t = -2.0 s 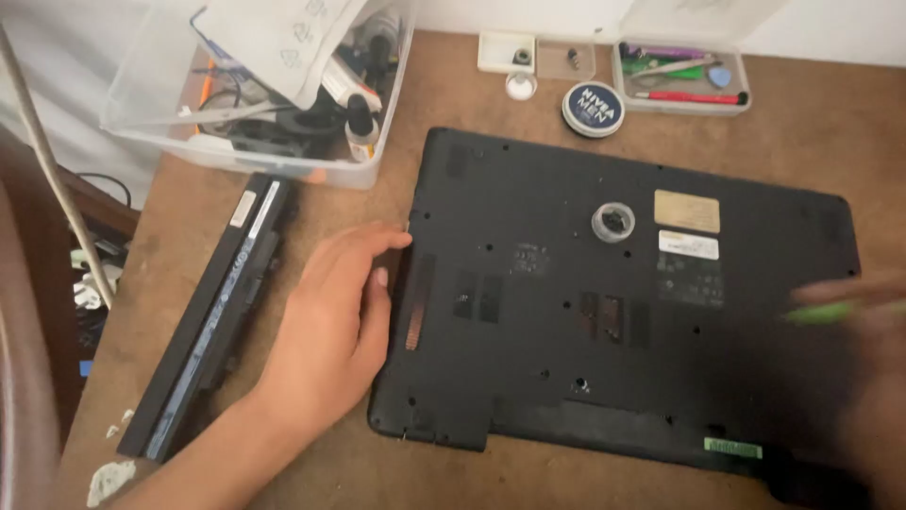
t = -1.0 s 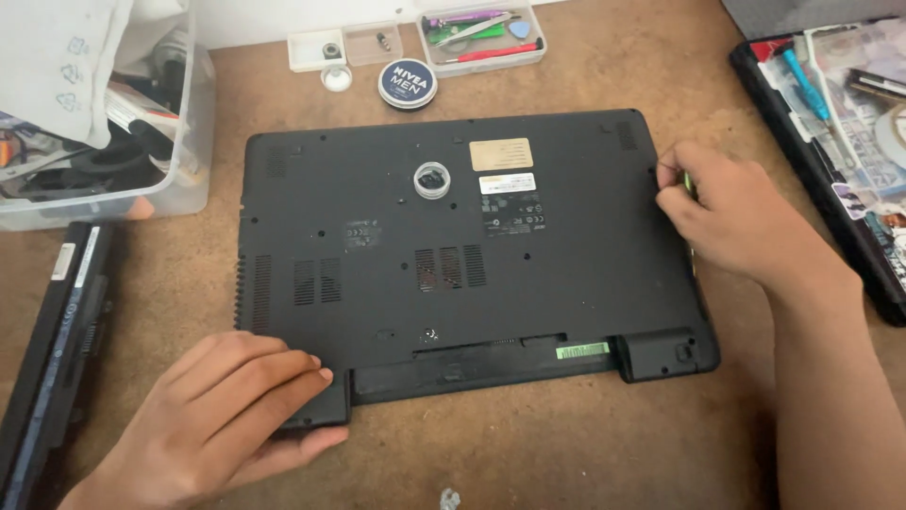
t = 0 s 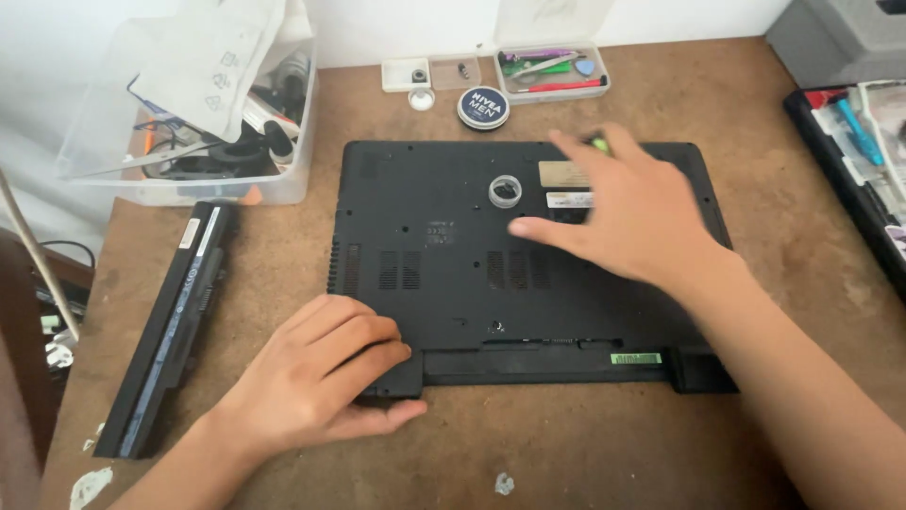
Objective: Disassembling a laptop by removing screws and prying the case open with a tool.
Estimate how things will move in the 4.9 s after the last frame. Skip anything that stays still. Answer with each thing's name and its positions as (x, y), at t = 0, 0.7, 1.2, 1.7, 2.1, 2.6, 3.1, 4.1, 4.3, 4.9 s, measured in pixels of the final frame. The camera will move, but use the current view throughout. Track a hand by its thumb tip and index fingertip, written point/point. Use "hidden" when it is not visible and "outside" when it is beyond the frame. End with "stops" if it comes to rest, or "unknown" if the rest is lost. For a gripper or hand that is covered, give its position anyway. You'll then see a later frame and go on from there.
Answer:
green screwdriver: (600, 146) (559, 149) (671, 170) hidden hidden hidden hidden hidden hidden (612, 78)
small clear round screw cup: (505, 190) (511, 197) (602, 210) (715, 140) (648, 86) (455, 106) (454, 103) stops
blue plastic pry pick: (585, 67) (585, 67) (585, 67) (585, 67) (585, 67) (585, 67) (585, 67) (583, 65) (608, 61) (697, 49)
left hand: (428, 404)/(402, 351) (427, 401)/(401, 350) (421, 415)/(402, 300) (402, 338)/(386, 256) (403, 335)/(379, 255) (403, 345)/(378, 257) (392, 334)/(377, 255) (405, 321)/(383, 253) (403, 325)/(380, 253) (387, 289)/(319, 228)
right hand: (516, 228)/(554, 136) (508, 219)/(514, 190) (608, 226)/(614, 191) (705, 145)/(719, 138) (645, 98)/(651, 82) (454, 120)/(450, 92) (446, 115)/(458, 95) (592, 74)/(590, 52) (577, 69)/(583, 62) (702, 54)/(701, 74)

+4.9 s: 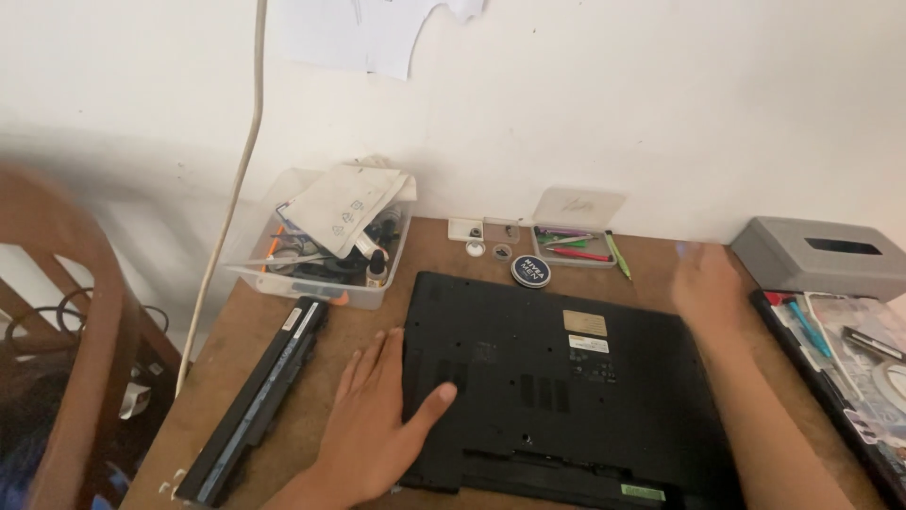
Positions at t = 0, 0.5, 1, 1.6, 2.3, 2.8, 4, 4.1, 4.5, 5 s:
black laptop: (555, 382) (560, 390) (620, 370) (619, 373) (609, 378) (597, 385) (593, 386) (593, 388) (586, 392) (583, 383)
blue plastic pry pick: (681, 249) (702, 335) (878, 313) (905, 338) (877, 337) (875, 337) (859, 335) (859, 335) (850, 334) (842, 325)
left hand: (452, 383)/(398, 329) (446, 275)/(446, 327) (414, 252)/(405, 244) (407, 237)/(402, 221) (404, 237)/(422, 224) (394, 234)/(429, 246) (396, 240)/(417, 240) (395, 240)/(423, 253) (392, 245)/(394, 236) (395, 246)/(423, 247)
right hand: (685, 253)/(685, 266) (719, 324)/(702, 343) (892, 316)/(852, 313) outside/(881, 345) (889, 336)/(860, 345) (877, 331)/(852, 344) (863, 324)/(840, 340) (862, 327)/(838, 339) (842, 324)/(828, 339) (843, 318)/(824, 334)

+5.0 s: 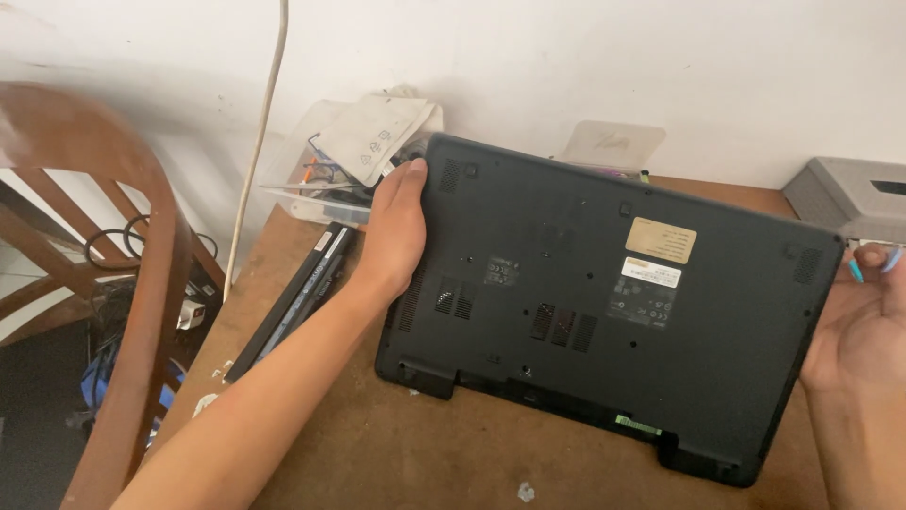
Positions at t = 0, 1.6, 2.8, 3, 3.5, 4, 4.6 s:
black laptop: (595, 300) (619, 265) (594, 294) (592, 296) (570, 264) (567, 242) (585, 271)
blue plastic pry pick: (892, 259) outside outside outside outside outside outside
left hand: (414, 161)/(443, 168) (405, 165)/(410, 141) (455, 193)/(442, 225) (465, 201)/(453, 234) (468, 207)/(464, 233) stops
right hand: (895, 253)/(870, 270) outside outside outside outside outside outside

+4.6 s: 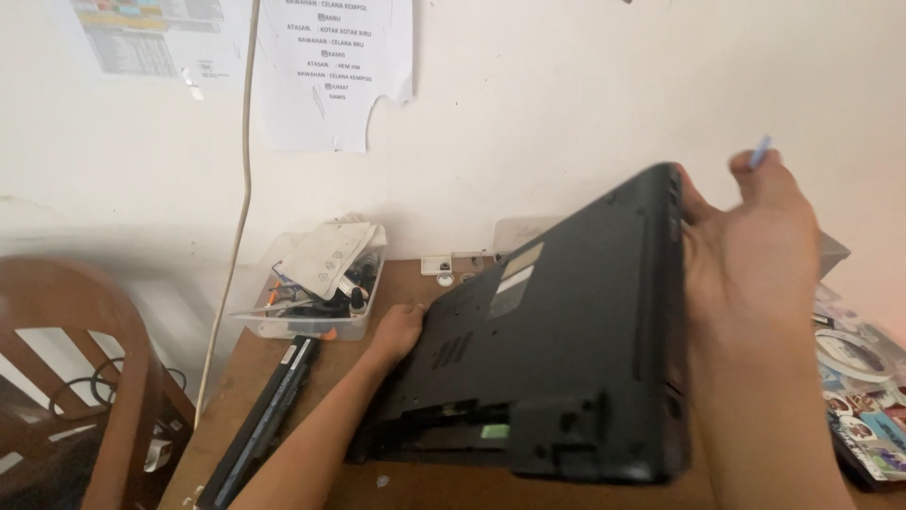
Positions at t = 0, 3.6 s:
black laptop: (517, 340) (521, 414)
left hand: (420, 304)/(419, 329) outside/(385, 431)

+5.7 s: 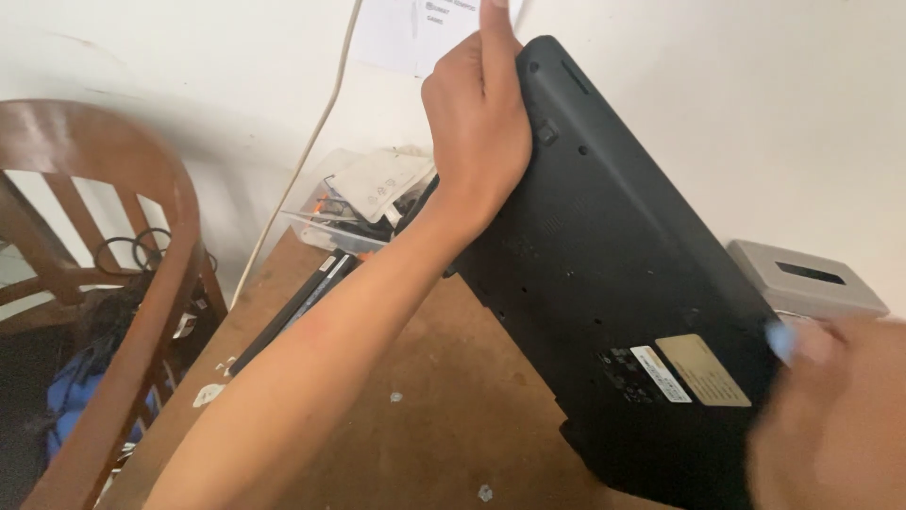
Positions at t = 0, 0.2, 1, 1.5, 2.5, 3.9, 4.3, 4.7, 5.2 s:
black laptop: (616, 290) (626, 292) (729, 260) (582, 308) (481, 378) (479, 380) (486, 376) stops
blue plastic pry pick: (780, 340) (764, 230) (788, 269) (798, 285) (642, 317) (599, 337) (586, 327) (586, 329) (582, 354)
left hand: (489, 12)/(475, 94) (549, 14)/(503, 94) (607, 265)/(592, 224) (576, 192)/(514, 209) (463, 295)/(420, 325) (494, 314)/(461, 298) (571, 312)/(564, 305) (571, 305)/(555, 309) (569, 299)/(555, 304)
right hand: (806, 324)/(794, 366) (787, 225)/(805, 237) outside (812, 288)/(796, 311) (656, 314)/(642, 316) (604, 332)/(606, 326) (593, 328)/(591, 320) (591, 329)/(590, 323) (587, 350)/(580, 345)

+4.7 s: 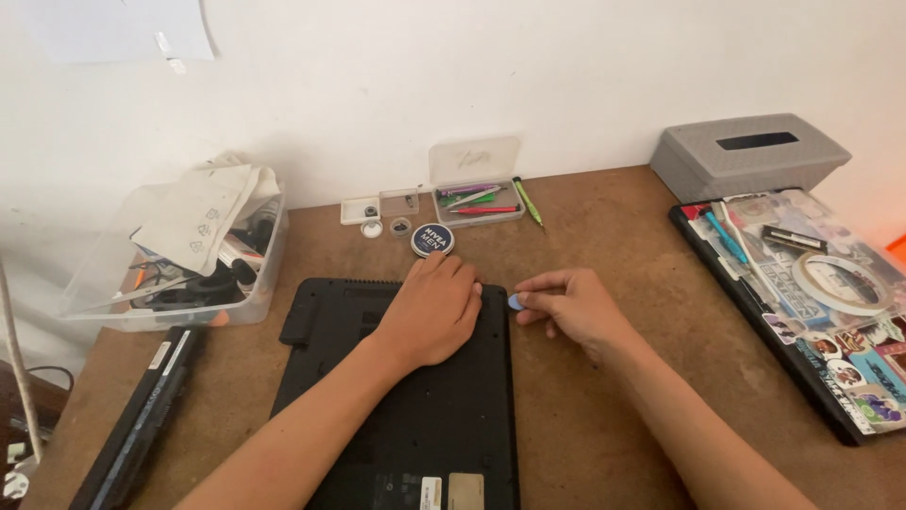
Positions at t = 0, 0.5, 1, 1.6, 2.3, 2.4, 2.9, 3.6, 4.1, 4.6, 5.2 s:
blue plastic pry pick: (515, 302) (516, 335) (517, 295) (513, 310) (519, 314) (521, 303) (479, 279) (456, 278) (516, 303) (520, 332) (522, 331)
left hand: (479, 290)/(467, 296) (474, 284)/(464, 292) (469, 284)/(460, 290) (472, 284)/(461, 287) (469, 285)/(459, 288) (467, 288)/(459, 287) (420, 284)/(407, 284) (410, 292)/(408, 286) (417, 288)/(412, 283) (495, 400)/(483, 315) (494, 390)/(488, 310)
right hand: (519, 302)/(519, 290) (520, 330)/(513, 322) (518, 307)/(527, 288) (519, 307)/(521, 292) (521, 317)/(520, 303) (524, 306)/(525, 293) (477, 274)/(469, 263) (452, 278)/(443, 272) (516, 300)/(515, 295) (526, 331)/(523, 321) (533, 328)/(526, 319)

